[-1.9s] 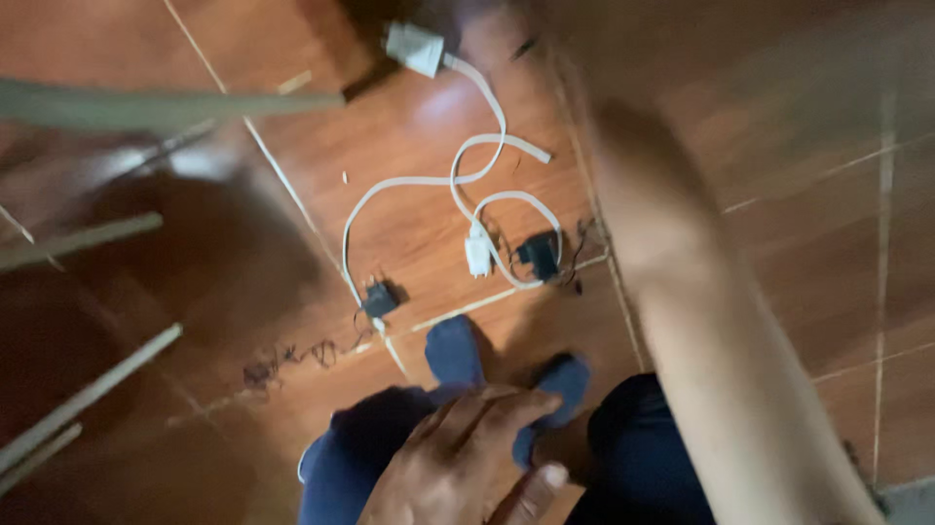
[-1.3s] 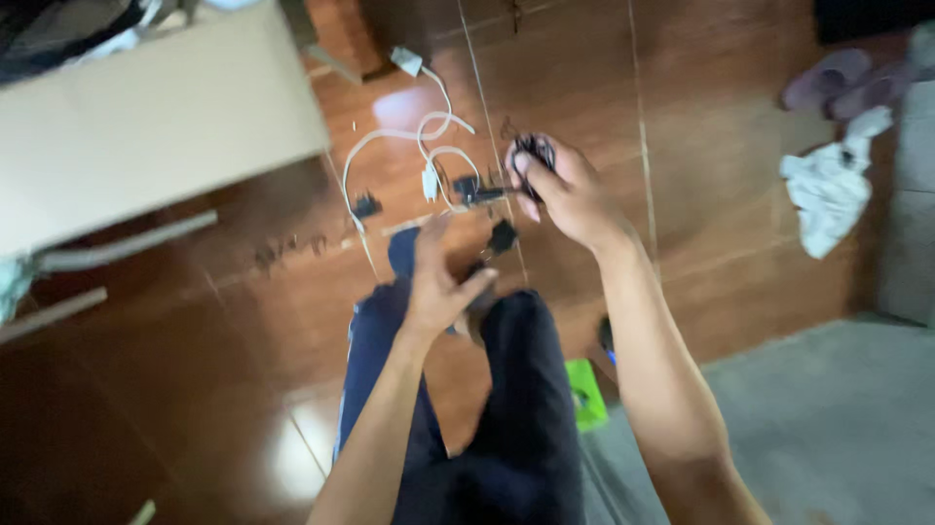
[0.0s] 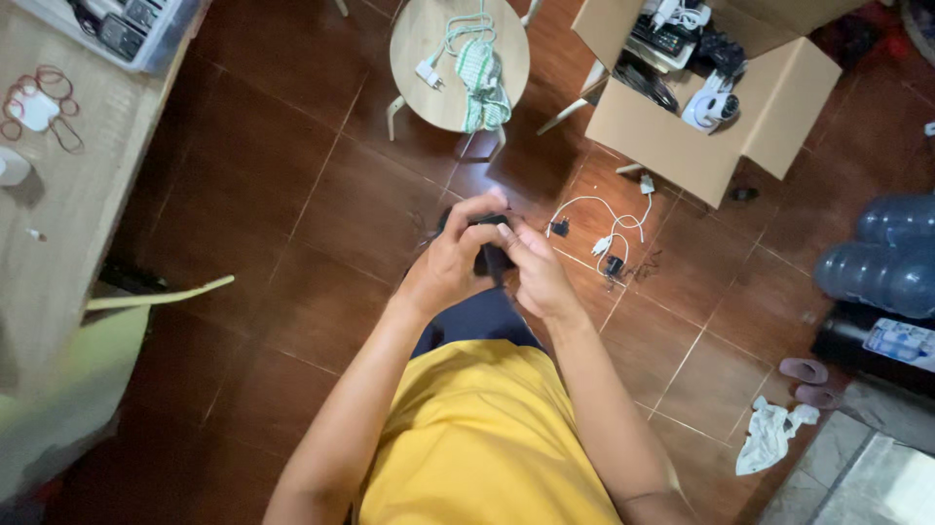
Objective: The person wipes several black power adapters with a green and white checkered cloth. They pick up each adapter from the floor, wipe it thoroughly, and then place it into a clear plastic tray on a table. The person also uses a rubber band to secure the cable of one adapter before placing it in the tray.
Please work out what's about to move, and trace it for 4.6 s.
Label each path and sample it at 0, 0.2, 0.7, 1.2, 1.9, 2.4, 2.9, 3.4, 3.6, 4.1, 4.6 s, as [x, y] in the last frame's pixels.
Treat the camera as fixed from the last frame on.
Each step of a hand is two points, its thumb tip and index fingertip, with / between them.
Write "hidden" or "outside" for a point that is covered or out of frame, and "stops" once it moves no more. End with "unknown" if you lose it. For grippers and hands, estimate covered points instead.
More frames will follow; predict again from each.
black power adapter with cable: [491, 241] [463, 176] [404, 150] [434, 103] hidden hidden hidden [565, 221] [576, 234] [569, 195] outside
green and white checkered cloth: [484, 86] [484, 86] [481, 62] [470, 110] [457, 108] [476, 157] [546, 202] [586, 223] [594, 266] [531, 292] [585, 338]
left hand: [504, 276]/[506, 229] [441, 180]/[447, 137] [385, 138]/[389, 133] [423, 107]/[426, 100] [427, 172]/[446, 143] [458, 214]/[480, 190] [529, 236]/[549, 204] [547, 233]/[564, 208] [562, 239]/[581, 209] [578, 189]/[601, 174] [458, 49]/[450, 5]
right hand: [510, 229]/[490, 213] [468, 174]/[468, 165] [474, 92]/[485, 47] [489, 120]/[486, 102] [453, 146]/[474, 111] [484, 192]/[519, 176] [554, 234]/[582, 214] [632, 259]/[642, 225] [650, 287]/[639, 243] [532, 284]/[526, 272] [594, 325]/[592, 323]

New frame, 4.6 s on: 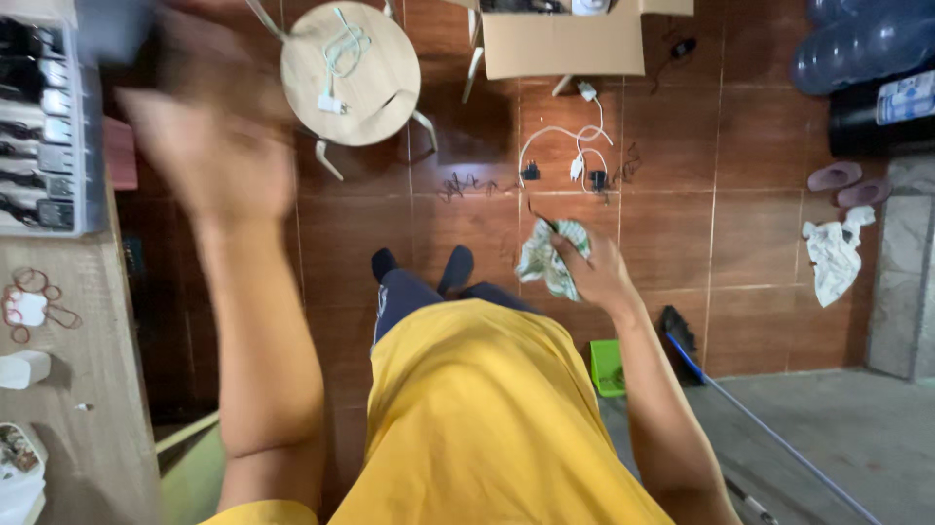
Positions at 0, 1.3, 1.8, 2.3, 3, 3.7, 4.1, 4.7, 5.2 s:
black power adapter with cable: [120, 35] [466, 221] [452, 204] [494, 196] [238, 111] [140, 139] [101, 94] outside [297, 76]
green and white checkered cloth: [552, 255] [544, 230] [523, 232] [546, 227] [558, 198] [431, 94] [372, 70] stops
left hand: [246, 71]/[220, 39] [482, 230]/[472, 198] [449, 222]/[436, 173] [498, 219]/[493, 178] [294, 112]/[279, 120] [202, 146]/[181, 146] [128, 70]/[118, 76] [96, 1]/[100, 21] [333, 84]/[335, 87]
right hand: [550, 240]/[550, 239] [529, 222]/[528, 216] [520, 206]/[514, 201] [536, 185]/[526, 184] [557, 181]/[551, 175] [402, 51]/[420, 47] [284, 39]/[249, 101] [410, 15]/[399, 37] [564, 22]/[537, 22]

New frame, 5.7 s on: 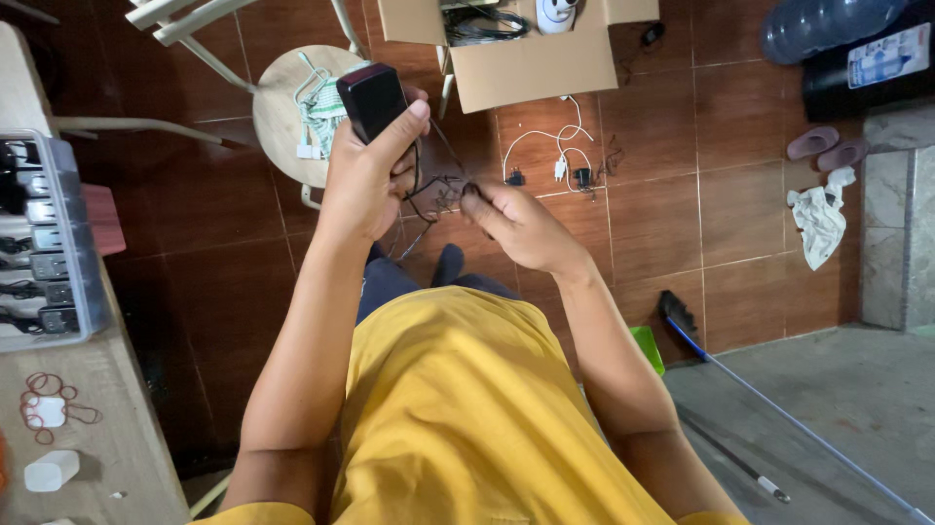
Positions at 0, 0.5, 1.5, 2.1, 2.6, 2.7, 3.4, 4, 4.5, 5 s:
black power adapter with cable: [373, 102] [493, 180] [444, 147] [478, 173] [500, 211] [507, 225] [459, 157] [515, 191] [458, 196] [479, 138]
left hand: [419, 108]/[415, 100] [529, 198]/[522, 195] [493, 168]/[483, 153] [520, 190]/[517, 178] [535, 226]/[521, 199] [537, 253]/[531, 226] [507, 179]/[498, 171] [542, 215]/[539, 187] [487, 221]/[476, 210] [524, 160]/[513, 148]
right hand: [467, 205]/[463, 214] [577, 159]/[543, 160] [492, 196]/[478, 187] [536, 183]/[508, 183] [628, 146]/[591, 173] [643, 147]/[609, 180] [516, 205]/[498, 221] [566, 178]/[538, 178] [690, 153]/[653, 172] [520, 200]/[513, 210]

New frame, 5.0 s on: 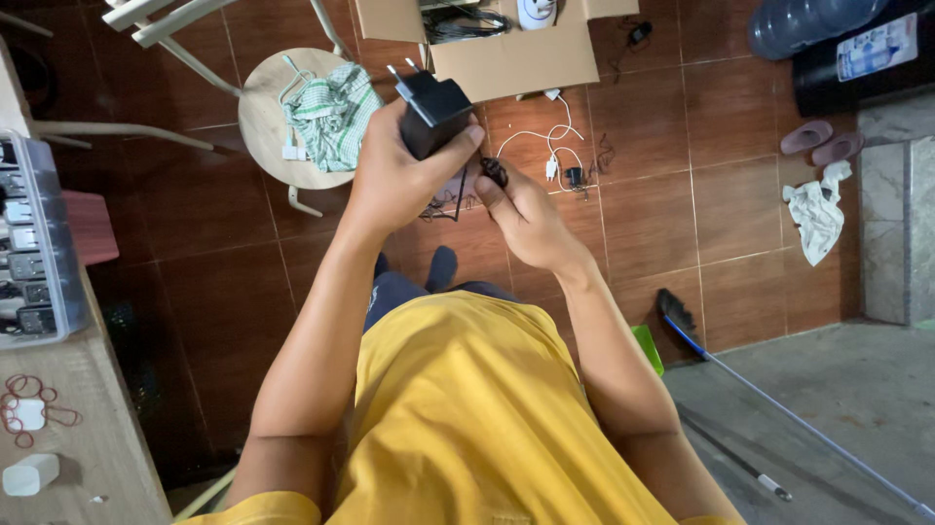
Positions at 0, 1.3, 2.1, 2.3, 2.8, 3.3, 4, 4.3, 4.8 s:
black power adapter with cable: [434, 115] [403, 139] [438, 104] [468, 140] [496, 174] [370, 137] [430, 98] [438, 126] [350, 207]
left hand: [475, 133]/[466, 122] [445, 168]/[439, 153] [480, 130]/[478, 121] [502, 158]/[501, 157] [518, 198]/[505, 172] [402, 134]/[403, 126] [451, 111]/[476, 86] [445, 141]/[442, 123] [338, 209]/[329, 205]
right hand: [482, 180]/[478, 192] [564, 145]/[536, 158] [505, 165]/[491, 197] [541, 149]/[508, 176] [558, 137]/[527, 158] [586, 133]/[562, 160] [482, 176]/[480, 213] [451, 210]/[447, 209] [404, 272]/[399, 267]

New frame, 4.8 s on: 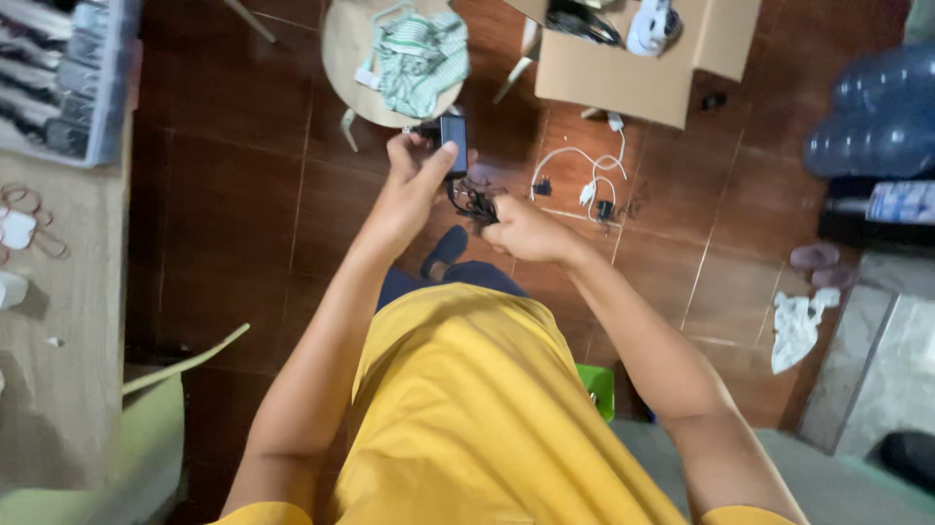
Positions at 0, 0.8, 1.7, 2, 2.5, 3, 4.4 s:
black power adapter with cable: [450, 146] [337, 339] [145, 335] [69, 333] outside outside outside
red rubber band: hidden hidden hidden hidden hidden [56, 211] outside
left hand: [446, 142]/[429, 135] [316, 346]/[301, 294] [160, 359]/[203, 379] [80, 347]/[119, 364] outside/[41, 358] outside outside
right hand: [472, 229]/[466, 222] [354, 344]/[351, 337] [144, 398]/[173, 376] [68, 343]/[94, 319] [64, 190]/[67, 185] [56, 205]/[51, 198] outside

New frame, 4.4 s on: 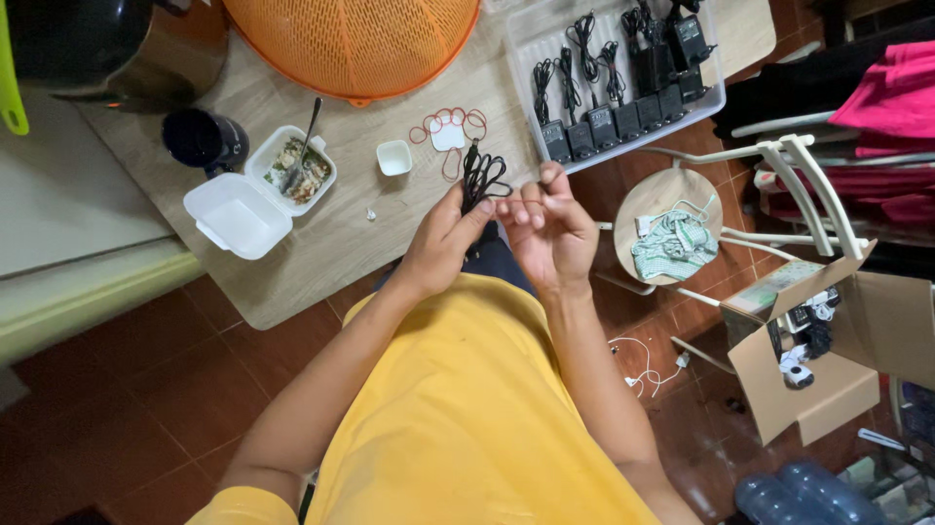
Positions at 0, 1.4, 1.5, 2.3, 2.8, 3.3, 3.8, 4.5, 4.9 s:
black power adapter with cable: [478, 190] [475, 169] [471, 164] [476, 153] [400, 180] [478, 156] [399, 175] [415, 172] [564, 184]
red rubber band: [519, 201] [493, 204] [491, 204] hidden hidden [519, 191] [529, 191] [541, 192] [593, 173]
left hand: [488, 206]/[493, 204] [463, 180]/[478, 197] [464, 178]/[481, 186] [465, 178]/[476, 203] [493, 223]/[485, 217] [466, 187]/[488, 207] [504, 208]/[489, 197] [517, 221]/[506, 212] [557, 200]/[561, 192]
right hand: [544, 200]/[545, 179] [555, 234]/[549, 251] [555, 229]/[550, 194] [514, 244]/[510, 198] [493, 245]/[486, 169] [581, 234]/[551, 189] [497, 239]/[506, 187] [530, 206]/[533, 175] [617, 179]/[583, 158]

